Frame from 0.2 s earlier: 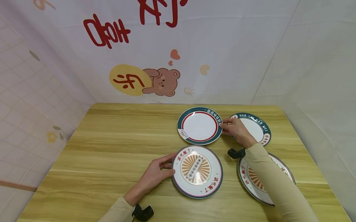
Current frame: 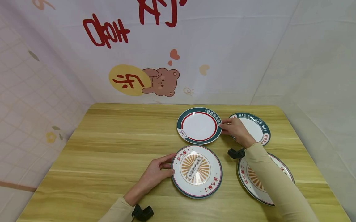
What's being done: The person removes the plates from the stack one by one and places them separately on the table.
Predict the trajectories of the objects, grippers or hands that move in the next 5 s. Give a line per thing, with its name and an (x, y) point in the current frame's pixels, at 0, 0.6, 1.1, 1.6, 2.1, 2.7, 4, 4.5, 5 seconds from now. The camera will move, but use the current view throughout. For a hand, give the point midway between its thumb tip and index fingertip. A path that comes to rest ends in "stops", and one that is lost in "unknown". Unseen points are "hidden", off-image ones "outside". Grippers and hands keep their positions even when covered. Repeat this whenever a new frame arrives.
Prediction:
right hand: (221, 124) (222, 125) (223, 125) (222, 128) (220, 139) (220, 151) (218, 158) stops

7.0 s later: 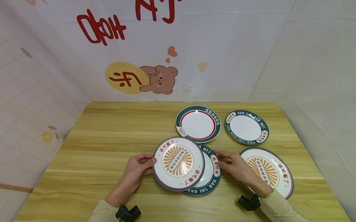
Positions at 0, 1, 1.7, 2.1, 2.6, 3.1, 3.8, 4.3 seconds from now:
white plate with orange sunburst: (179, 162) (164, 145) (156, 135) (153, 131) (152, 128) stops
left hand: (155, 160) (142, 146) (134, 137) (132, 133) (131, 128) (131, 125) (132, 123) (132, 122)

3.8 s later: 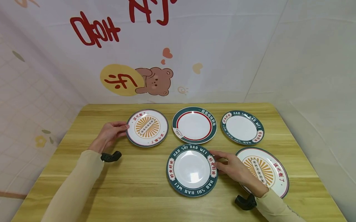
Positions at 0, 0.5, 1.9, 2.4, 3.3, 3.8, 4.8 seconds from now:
left hand: (128, 125) (128, 124) (123, 124) (122, 125) (147, 146) (156, 154) (168, 165)

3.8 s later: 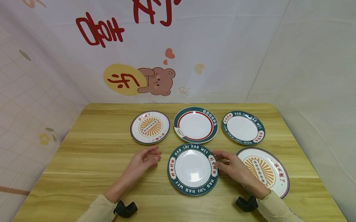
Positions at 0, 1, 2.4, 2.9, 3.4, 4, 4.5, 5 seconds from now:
teal-rimmed plate with white lettering: (193, 169) (193, 168) (190, 170) (189, 170) (188, 170) (187, 169) (185, 171) (178, 169)
left hand: (158, 153) (169, 163) (169, 164) (168, 164) (168, 163) (167, 163) (163, 163) (156, 161)

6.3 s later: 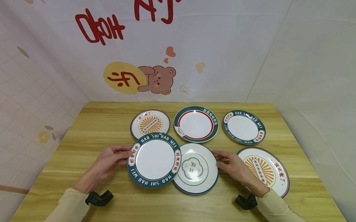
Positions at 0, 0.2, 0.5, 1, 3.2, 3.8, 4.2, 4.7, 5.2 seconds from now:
teal-rimmed plate with white lettering: (155, 160) (149, 159) (143, 155) (132, 150) hidden (107, 133) stops
left hand: (132, 152) (127, 151) (121, 149) (108, 146) unknown

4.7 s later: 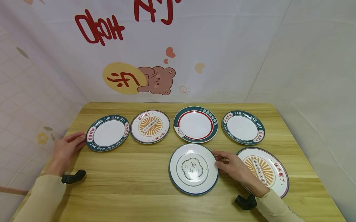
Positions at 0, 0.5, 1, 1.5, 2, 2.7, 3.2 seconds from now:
left hand: (84, 134) (84, 135) (100, 135) (123, 142) (148, 154) (163, 160) (170, 161)

